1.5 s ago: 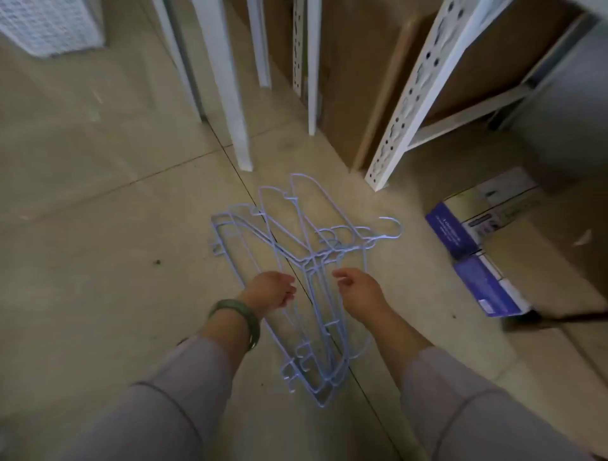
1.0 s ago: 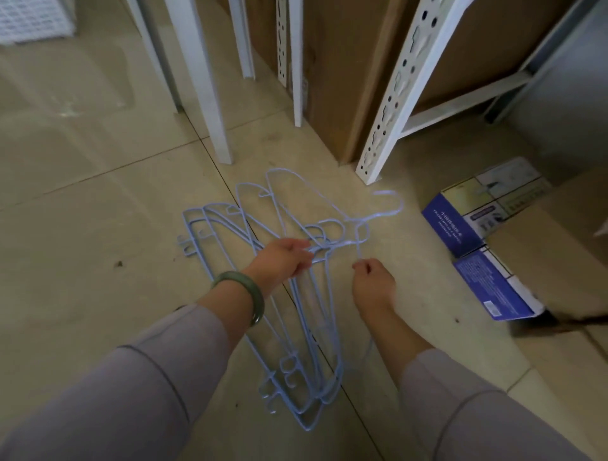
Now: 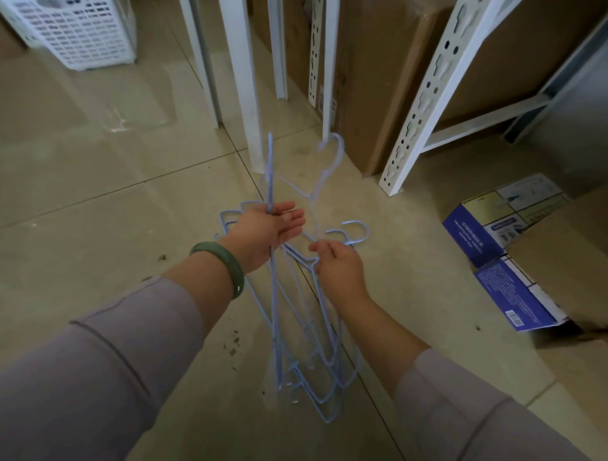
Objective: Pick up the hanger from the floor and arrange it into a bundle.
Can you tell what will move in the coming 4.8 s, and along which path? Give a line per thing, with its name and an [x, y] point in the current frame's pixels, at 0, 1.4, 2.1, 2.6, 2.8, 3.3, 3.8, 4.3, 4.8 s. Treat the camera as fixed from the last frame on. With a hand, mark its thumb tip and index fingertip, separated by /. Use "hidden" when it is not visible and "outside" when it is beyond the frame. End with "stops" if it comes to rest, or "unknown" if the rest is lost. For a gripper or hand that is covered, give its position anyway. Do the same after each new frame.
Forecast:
bundle of blue hangers: [274, 271] [257, 279] [238, 270] [255, 275] [247, 274] [245, 273] [263, 276] [292, 288] [334, 287]
blue plastic hanger: hidden [301, 297] [286, 262] hidden hidden hidden hidden hidden hidden
blue plastic hanger: hidden hidden [291, 326] [291, 326] [291, 326] [294, 276] [274, 287] [310, 320] [392, 305]
left hand: [288, 222]/[295, 211] [256, 229]/[265, 215] [239, 224]/[248, 212] [259, 215]/[267, 212] [252, 213]/[260, 213] [252, 218]/[260, 214] [282, 220]/[280, 212] [325, 244]/[320, 228] [369, 234]/[383, 239]
right hand: [319, 244]/[306, 250] [305, 290]/[301, 308] [308, 280]/[312, 309] [285, 290]/[281, 319] [331, 328]/[342, 321] [306, 285]/[313, 303] [284, 277]/[288, 307] [294, 215]/[277, 194] [335, 197]/[319, 193]

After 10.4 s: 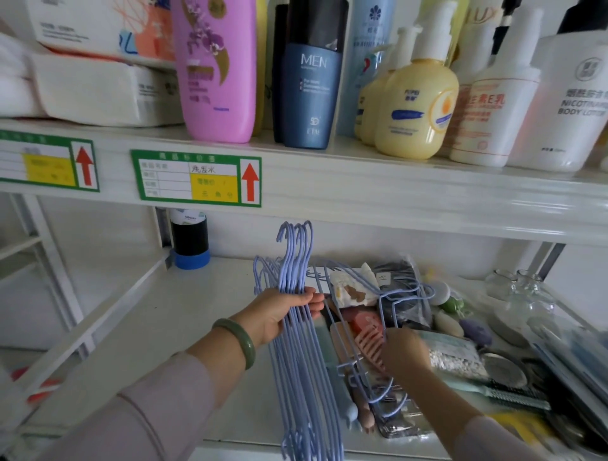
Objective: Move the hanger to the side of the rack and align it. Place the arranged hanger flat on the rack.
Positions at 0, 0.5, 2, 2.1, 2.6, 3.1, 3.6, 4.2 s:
bundle of blue hangers: [300, 347] [296, 345] [273, 348] [269, 348] [264, 353] [257, 353] [258, 354] [242, 344]
left hand: [315, 299]/[320, 297] [312, 295]/[316, 297] [289, 298]/[292, 295] [285, 299]/[287, 295] [287, 320]/[286, 316] [281, 315]/[287, 311] [280, 315]/[285, 313] [258, 285]/[266, 284]
right hand: [393, 347]/[385, 349] [333, 331]/[326, 344] [293, 330]/[283, 336] [291, 310]/[287, 315] [234, 284]/[236, 273] [228, 276]/[223, 270] [228, 273]/[224, 264] [220, 352]/[213, 353]

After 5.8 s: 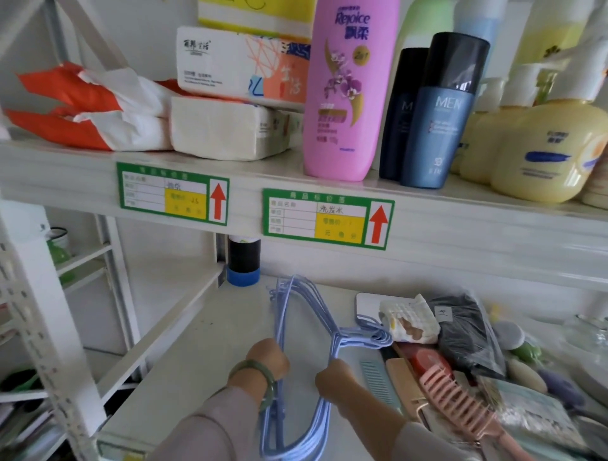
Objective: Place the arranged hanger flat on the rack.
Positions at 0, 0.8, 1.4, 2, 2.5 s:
left hand: [278, 364]/[270, 360] [314, 433]/[312, 363] [293, 456]/[267, 439] [278, 366]/[283, 358] [282, 361]/[268, 341]
right hand: [323, 379]/[324, 375] [308, 386]/[310, 382] [295, 398]/[303, 389] [307, 398]/[312, 368] [298, 391]/[310, 370]

